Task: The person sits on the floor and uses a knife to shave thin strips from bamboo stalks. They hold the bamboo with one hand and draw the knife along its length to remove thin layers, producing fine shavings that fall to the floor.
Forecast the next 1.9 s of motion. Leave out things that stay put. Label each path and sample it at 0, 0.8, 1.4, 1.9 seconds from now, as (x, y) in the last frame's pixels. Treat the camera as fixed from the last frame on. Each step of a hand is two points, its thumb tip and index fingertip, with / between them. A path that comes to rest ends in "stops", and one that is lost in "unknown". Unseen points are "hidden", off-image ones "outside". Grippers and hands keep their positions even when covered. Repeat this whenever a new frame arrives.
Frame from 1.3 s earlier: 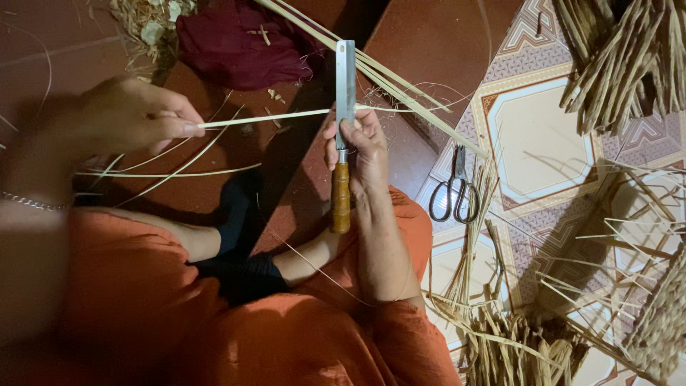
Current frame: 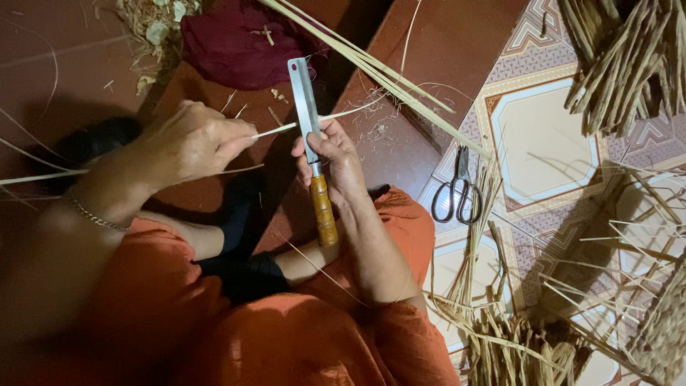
knife with wooden handle: (312, 151) (293, 163) (312, 154) (312, 151)
left hand: (252, 139)/(238, 149) (265, 148)/(259, 156) (248, 153)/(252, 145) (244, 155)/(247, 147)
right hand: (312, 135)/(311, 125) (292, 149)/(292, 137) (313, 142)/(315, 127) (312, 139)/(316, 126)

